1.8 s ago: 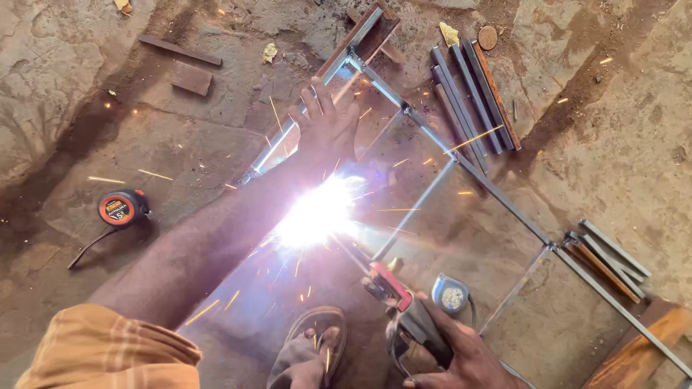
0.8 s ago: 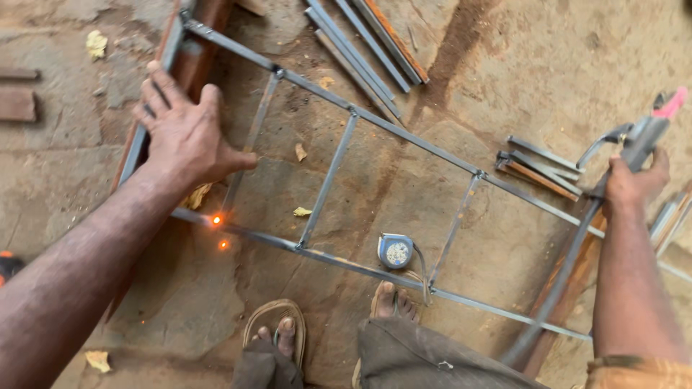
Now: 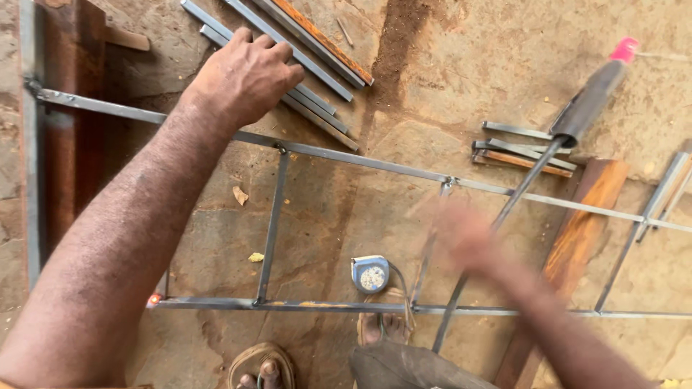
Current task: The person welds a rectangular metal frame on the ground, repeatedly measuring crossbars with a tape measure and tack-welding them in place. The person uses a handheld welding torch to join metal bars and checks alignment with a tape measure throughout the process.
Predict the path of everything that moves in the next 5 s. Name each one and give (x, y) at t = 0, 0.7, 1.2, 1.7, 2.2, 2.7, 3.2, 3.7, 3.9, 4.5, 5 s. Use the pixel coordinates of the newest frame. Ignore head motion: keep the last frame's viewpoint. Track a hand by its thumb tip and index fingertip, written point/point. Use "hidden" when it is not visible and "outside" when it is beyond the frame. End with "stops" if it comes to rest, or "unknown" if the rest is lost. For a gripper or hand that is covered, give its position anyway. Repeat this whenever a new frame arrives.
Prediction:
blue and white tape measure: (370, 273) (377, 248) (304, 335) (401, 299) (406, 278) (401, 273) (397, 270) (389, 196) (378, 194) (372, 185) (373, 183)
short gray-brown square steel bar: (308, 113) (288, 79) (253, 261) (99, 222) (130, 190) (120, 198) (119, 196) (122, 195) (125, 194) stops
left hand: (269, 88)/(290, 74) (262, 108)/(248, 107) (275, 331)/(271, 316) (118, 277)/(118, 276) (134, 227)/(122, 217) (128, 236)/(116, 228) (131, 237)/(115, 226) (134, 236)/(117, 226) (134, 237)/(114, 225) stops
right hand: (436, 237)/(432, 208) (377, 270)/(378, 220) (299, 363)/(273, 324) (403, 310)/(379, 289) (412, 283)/(391, 249) (405, 279)/(386, 245) (400, 275)/(382, 243) (404, 207)/(367, 181) (384, 203)/(349, 180) (379, 194)/(344, 176) (381, 194)/(345, 176)

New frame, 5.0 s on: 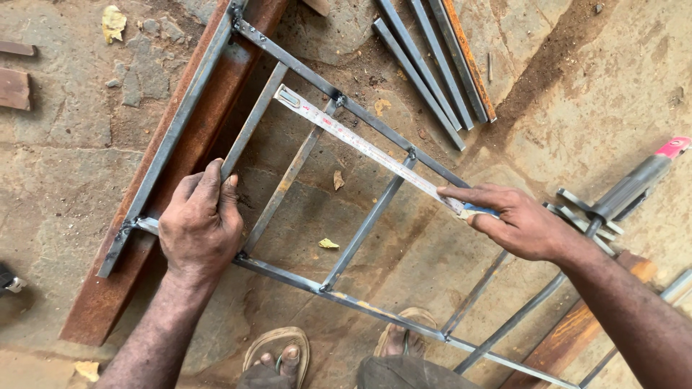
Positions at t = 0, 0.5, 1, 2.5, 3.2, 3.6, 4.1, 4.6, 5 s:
blue and white tape measure: (471, 209) (472, 208) (473, 208) (435, 191) (423, 234) (395, 255) (395, 252) (394, 252) (397, 245)
right hand: (475, 221)/(442, 192) (476, 220)/(443, 191) (477, 219)/(443, 190) (440, 204)/(406, 172) (426, 239)/(396, 220) (392, 262)/(367, 232) (393, 259)/(367, 230) (391, 259)/(365, 228) (400, 254)/(372, 224)

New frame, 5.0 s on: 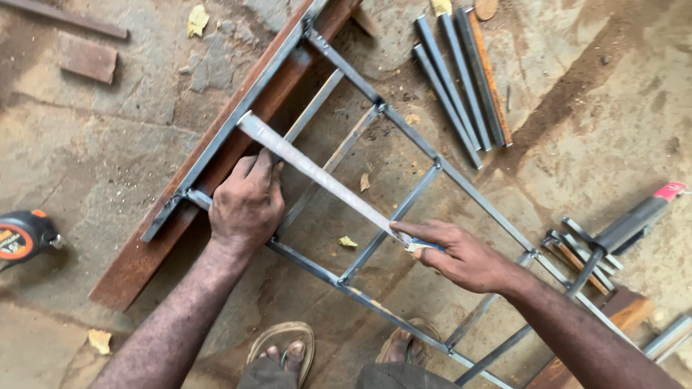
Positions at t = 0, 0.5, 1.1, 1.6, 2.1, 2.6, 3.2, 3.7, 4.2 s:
welding electrode holder with red tip: (636, 221) (636, 221) (636, 221) (630, 211) outside (437, 221) (429, 219) stops
blue and white tape measure: (419, 243) (439, 275) (434, 285) stops
short gray-brown square steel bar: (295, 130) (290, 132) (292, 116) (288, 123) (295, 129) (293, 124) (293, 124) (289, 124) (289, 128)
left hand: (281, 169)/(272, 150) (277, 166)/(268, 146) (263, 152)/(263, 145) (269, 151)/(264, 147) (278, 161)/(269, 141) (278, 154)/(269, 137) (274, 158)/(266, 138) stops
right hand: (422, 253)/(396, 224) (434, 282)/(430, 234) (573, 264)/(582, 277) (593, 214)/(613, 214) (691, 226)/outside (448, 254)/(458, 207) (438, 250)/(447, 203) (441, 251)/(448, 207) (440, 253)/(442, 209)

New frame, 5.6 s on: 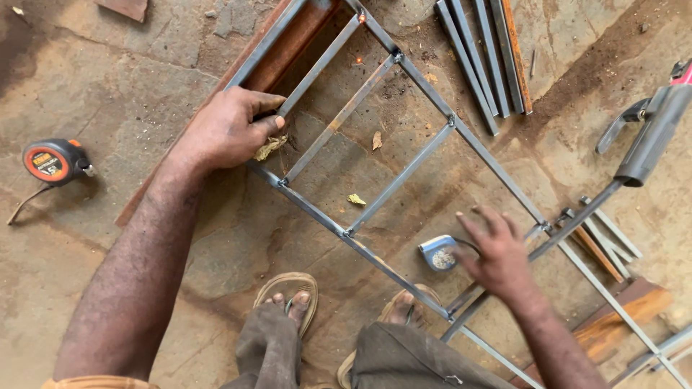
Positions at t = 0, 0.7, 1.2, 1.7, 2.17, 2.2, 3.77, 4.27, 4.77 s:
blue and white tape measure: (440, 253) (433, 259) (417, 272) (449, 280) (441, 279) (441, 280) (457, 288) stops
left hand: (281, 124)/(283, 101) (414, 266)/(413, 261) (401, 282)/(394, 261) (277, 177)/(279, 171) (270, 166)/(273, 159) (271, 165)/(274, 158) (315, 102)/(315, 53) unknown
right hand: (452, 254)/(462, 217) (436, 272)/(429, 224) (408, 298)/(406, 241) (451, 290)/(436, 262) (443, 287)/(422, 258) (444, 288)/(422, 259) (465, 296)/(442, 271) stops

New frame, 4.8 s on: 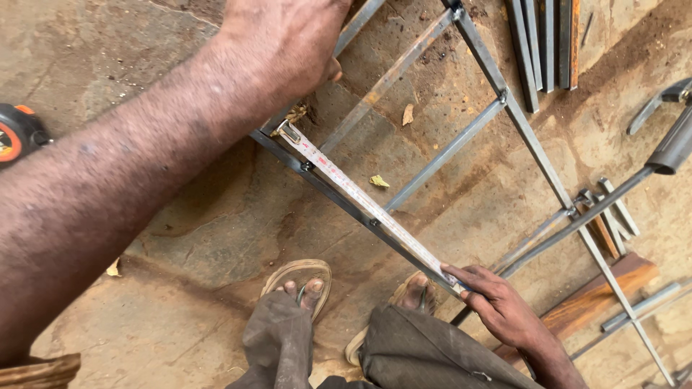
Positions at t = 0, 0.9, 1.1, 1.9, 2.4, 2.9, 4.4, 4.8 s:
welding electrode holder with red tip: (675, 138) (675, 138) (675, 138) (675, 138) outside outside (348, 251) (352, 243)
blue and white tape measure: (457, 283) (461, 283) (461, 284) hidden hidden (463, 221) stops
short gray-brown square steel bar: (344, 39) (344, 36) (346, 36) outside stops
left hand: (330, 67)/(323, 3) (339, 71)/outside (328, 74)/outside (235, 143)/(179, 88) (245, 102)/(191, 19) outside outside outside
right hand: (467, 294)/(445, 266) (470, 293)/(445, 266) (471, 294)/(447, 267) (599, 177)/(606, 174) (649, 130)/(617, 120) (655, 219)/(668, 210) (375, 257)/(389, 195) (370, 245)/(382, 184)

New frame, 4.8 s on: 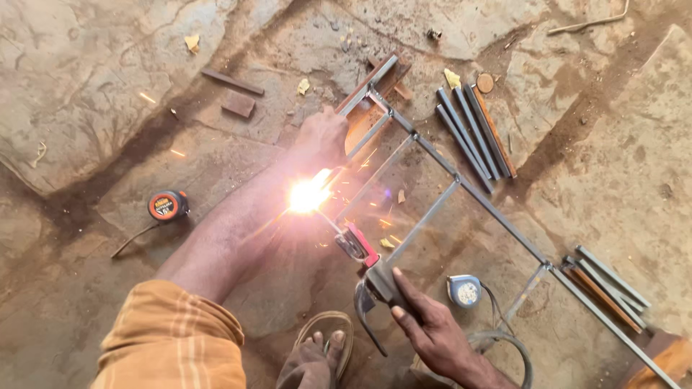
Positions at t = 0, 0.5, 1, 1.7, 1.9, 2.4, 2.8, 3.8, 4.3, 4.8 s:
welding electrode holder with red tip: (378, 279) (375, 278) (381, 290) (669, 232) (646, 231) (637, 236) (603, 236) stops
blue and white tape measure: (464, 291) (464, 291) (464, 291) (464, 291) (464, 291) (464, 291) (478, 285) (533, 285) (566, 290) (559, 294)
short blue-gray square steel bar: (464, 149) (464, 149) (464, 149) (464, 149) (464, 149) (464, 149) (464, 149) (464, 149) (448, 164) hidden
left hand: (348, 163)/(333, 138) (361, 160)/(329, 142) (351, 163)/(327, 141) (345, 181)/(328, 144) (345, 180)/(327, 149) (347, 178)/(326, 149) (348, 175)/(327, 145) (490, 175)/(483, 171) (442, 157)/(448, 156) unknown
right hand: (397, 313)/(398, 271) (393, 315)/(394, 273) (410, 319)/(411, 284) (648, 252)/(678, 237) (635, 261)/(656, 245) (628, 259)/(652, 250) (457, 316)/(464, 281) (497, 312)/(488, 291) (540, 320)/(538, 298) (555, 321)/(554, 292)

